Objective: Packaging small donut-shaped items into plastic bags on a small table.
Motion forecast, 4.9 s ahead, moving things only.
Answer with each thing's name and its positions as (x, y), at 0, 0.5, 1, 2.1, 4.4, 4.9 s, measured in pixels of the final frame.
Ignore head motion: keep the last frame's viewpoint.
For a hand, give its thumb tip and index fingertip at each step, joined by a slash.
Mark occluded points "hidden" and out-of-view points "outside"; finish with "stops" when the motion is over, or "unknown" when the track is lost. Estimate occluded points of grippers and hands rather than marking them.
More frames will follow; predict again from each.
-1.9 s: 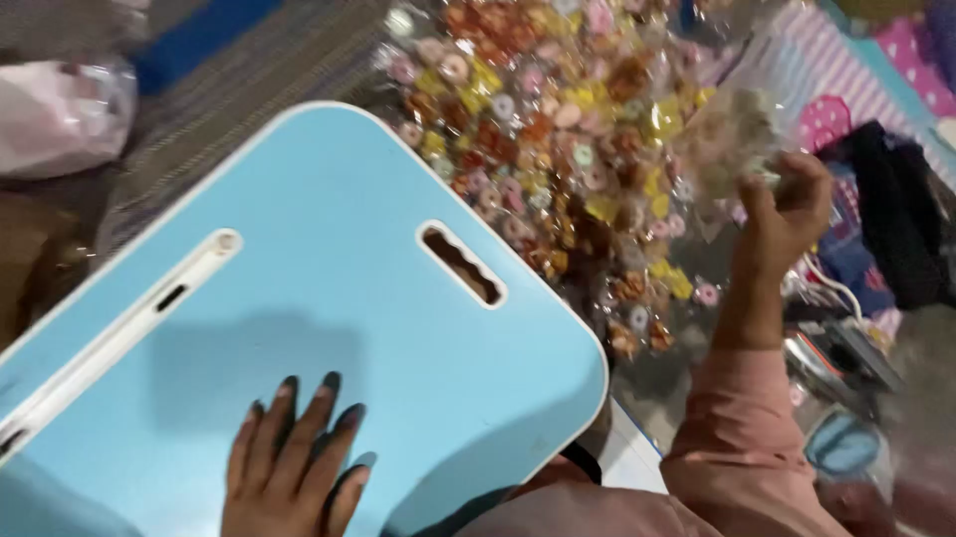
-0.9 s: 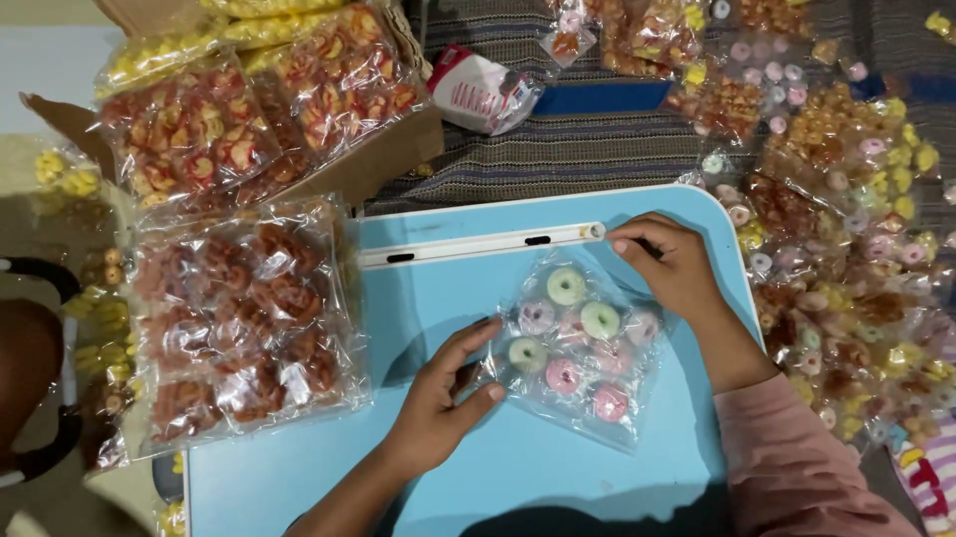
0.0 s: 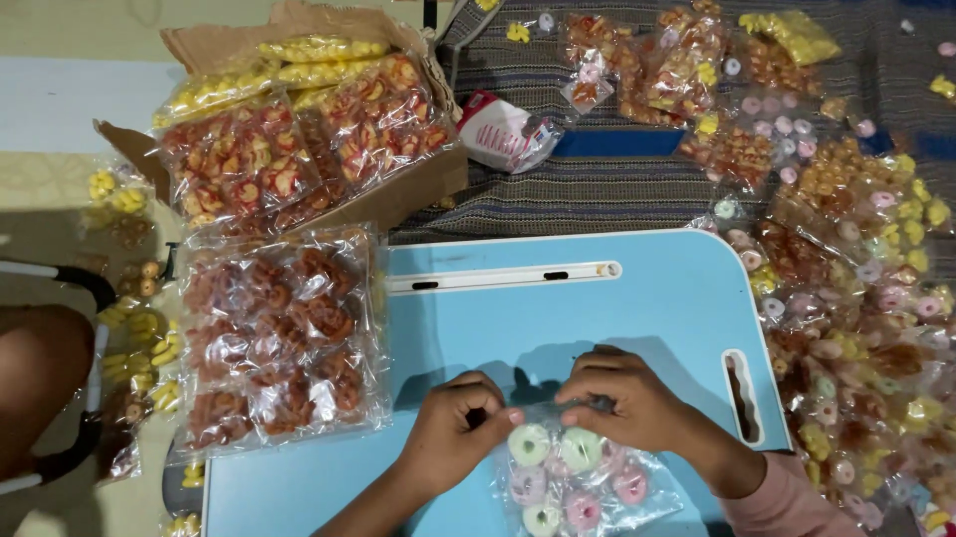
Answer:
clear plastic bag: (580, 470) (570, 465) (579, 440) (608, 426) (666, 368) (749, 373)
left hand: (520, 410)/(497, 430) (510, 403)/(481, 417) (487, 386)/(499, 377) (500, 403)/(514, 380) (488, 432)/(495, 422) outside/(518, 421)
right hand: (561, 416)/(559, 404) (611, 380)/(597, 377) (627, 339)/(610, 323) (637, 318)/(627, 312) unknown

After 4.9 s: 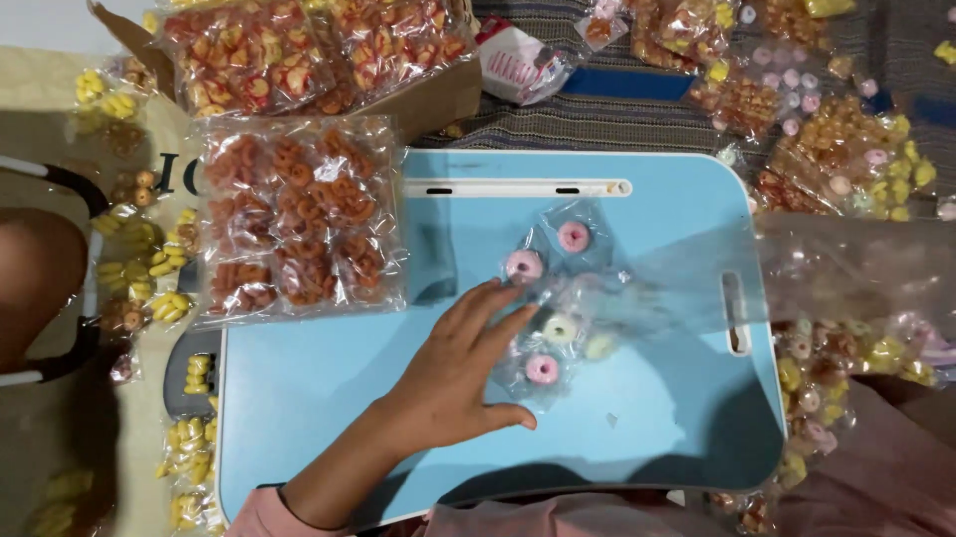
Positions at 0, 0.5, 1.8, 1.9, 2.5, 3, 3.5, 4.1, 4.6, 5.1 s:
clear plastic bag: (757, 261) (909, 240) (479, 362) (521, 357) (517, 344) (519, 335) (519, 331) (522, 324) (530, 311) (508, 290)
wrapped lavender donut: hidden hidden (569, 314) (578, 329) (586, 333) stops
left hand: (532, 427)/(532, 312) (575, 406)/(593, 292) (441, 438)/(447, 446) (475, 396)/(468, 411) (452, 364)/(484, 351) (473, 367)/(501, 328) (480, 383)/(497, 315) (483, 381)/(499, 316) (487, 381)/(491, 320) (457, 502)/(518, 358)

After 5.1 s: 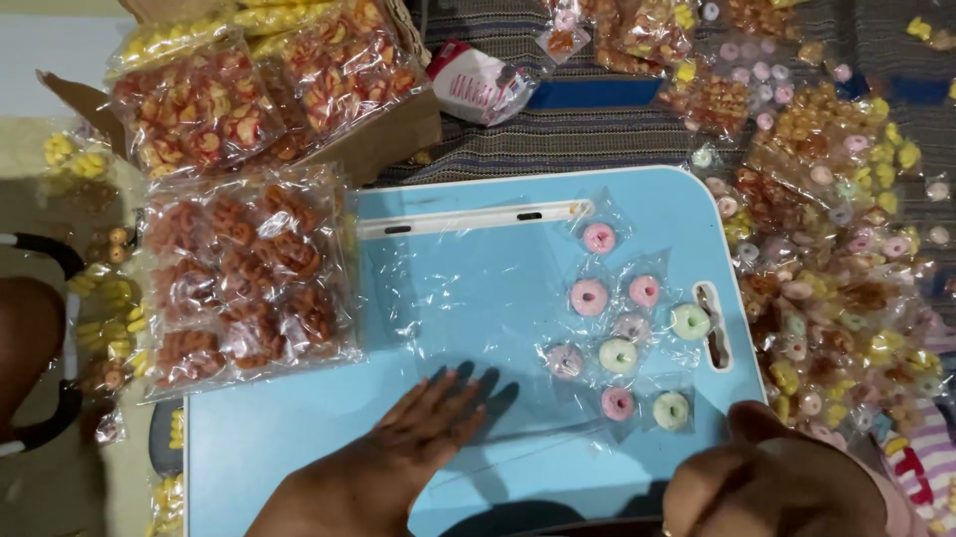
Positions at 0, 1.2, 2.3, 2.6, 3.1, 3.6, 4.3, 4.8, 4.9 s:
clear plastic bag: (478, 328) (469, 327) (478, 328) (477, 348) (491, 371) (489, 362) (491, 370) (489, 367) (489, 362)
wrapped pink donut: (597, 239) (597, 239) (497, 370) (491, 383) (505, 400) (491, 329) (493, 292) (497, 286) (496, 283)
wrapped lavender donut: (563, 361) (598, 353) stops
left hand: outside/(491, 401) (475, 432)/(460, 373) (491, 386)/(492, 381) (506, 470)/(519, 445) (493, 402)/(477, 308) (497, 403)/(462, 300) (500, 402)/(477, 306) (500, 379)/(483, 298) (492, 376)/(480, 293)

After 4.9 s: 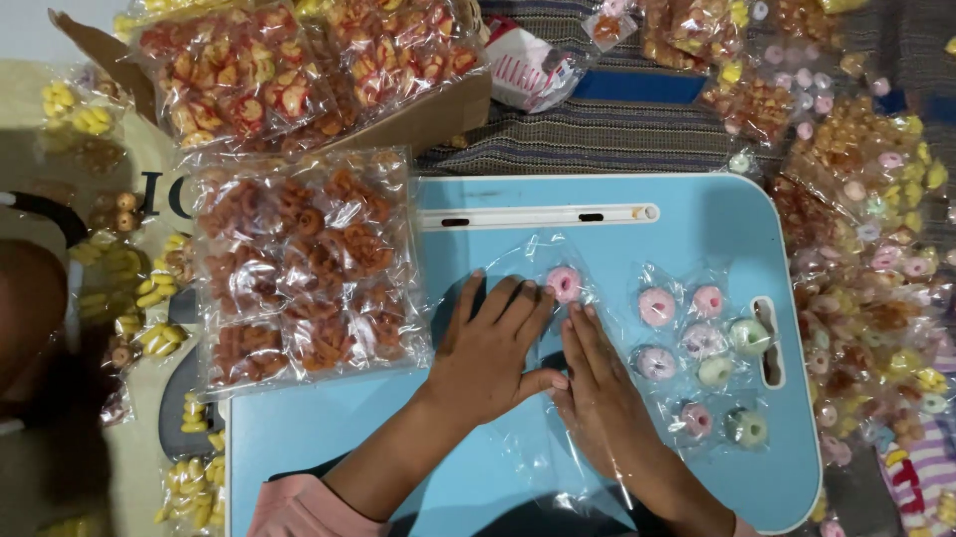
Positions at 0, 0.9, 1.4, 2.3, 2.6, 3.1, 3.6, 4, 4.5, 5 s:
clear plastic bag: (553, 365) (552, 383) (550, 387) (567, 366) (589, 385) (601, 405) (582, 383) (582, 383) (582, 383) (565, 373)
wrapped pink donut: (562, 283) (553, 317) (548, 295) (542, 268) (559, 267) stops
wrapped pale pink donut: (656, 307) (656, 307) (656, 307) (656, 307) (656, 307) (648, 299) (595, 376) (592, 386) (578, 349) (824, 374)
left hand: (570, 385)/(550, 294) (578, 392)/(558, 324) (567, 392)/(573, 301) (573, 401)/(562, 303) (561, 389)/(565, 304) (561, 382)/(568, 303) (576, 379)/(573, 374) (587, 387)/(583, 384) (564, 373)/(547, 367) (592, 486)/(587, 456)
right hand: (552, 387)/(565, 322) (536, 438)/(547, 366) (538, 386)/(536, 326) (545, 462)/(553, 380) (676, 516)/(660, 498) (650, 309)/(644, 271) (578, 413)/(587, 343) (601, 375)/(599, 369) (608, 399)/(603, 344) (821, 394)/(818, 374)

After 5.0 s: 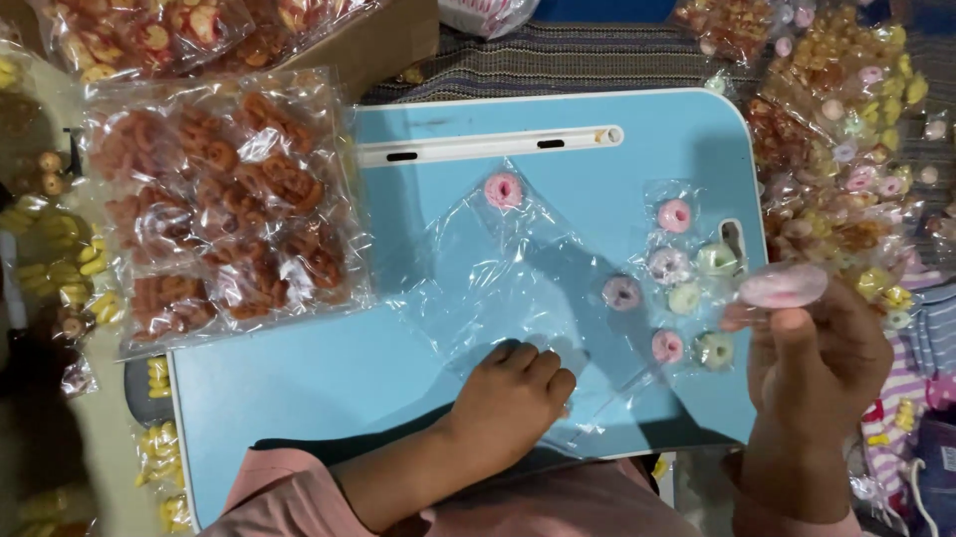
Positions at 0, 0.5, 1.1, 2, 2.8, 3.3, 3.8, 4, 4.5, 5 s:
clear plastic bag: (520, 306) (532, 289) (536, 306) (520, 355) (511, 335) (500, 335) (501, 331) (499, 333) (492, 323) (510, 322)
wrapped pink donut: (502, 189) (502, 189) (502, 189) (478, 252) (476, 228) stops
wrapped pale pink donut: (783, 286) (612, 399) (622, 366) (521, 327) (505, 281) (466, 263) (480, 268) (479, 270) (459, 259) (463, 260)
left hand: (558, 417)/(550, 388) (575, 388)/(566, 395) (580, 408)/(578, 402) (457, 291)/(473, 260) (507, 343)/(473, 239) (487, 305)/(474, 293) (485, 332)/(458, 283) (492, 338)/(462, 263) (501, 345)/(469, 269) (502, 345)/(462, 280)
right hand: (777, 305)/(775, 286) (653, 419)/(634, 405) (662, 405)/(637, 405) (549, 369)/(537, 351) (560, 331)/(543, 287) (500, 322)/(494, 259) (535, 357)/(518, 305) (525, 350)/(490, 311) (511, 335)/(471, 298) (526, 346)/(487, 315)

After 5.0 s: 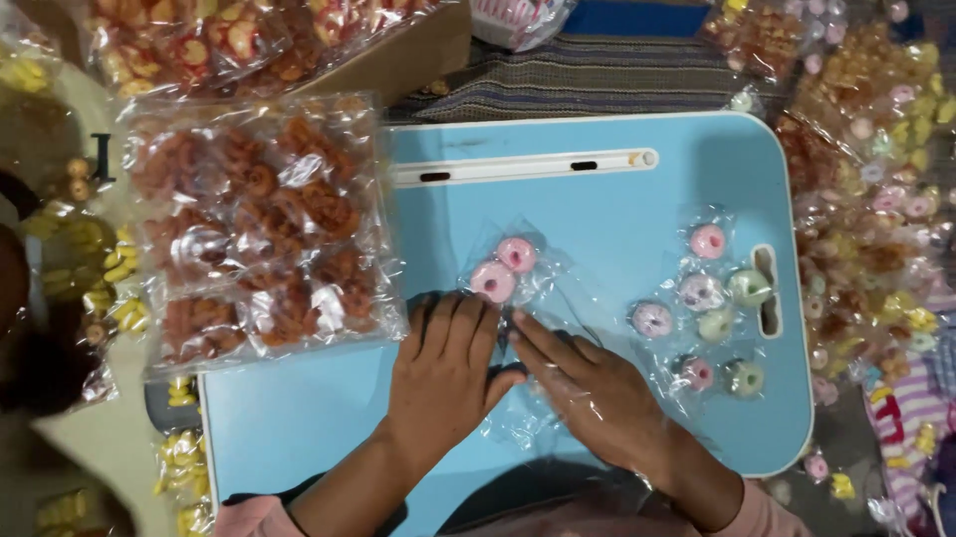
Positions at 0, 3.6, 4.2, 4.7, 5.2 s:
wrapped pale pink donut: (491, 282) hidden hidden hidden (515, 279)
left hand: (533, 374)/(492, 304) (564, 337)/(544, 243) (565, 339)/(545, 245) (559, 356)/(562, 259) (618, 396)/(617, 314)

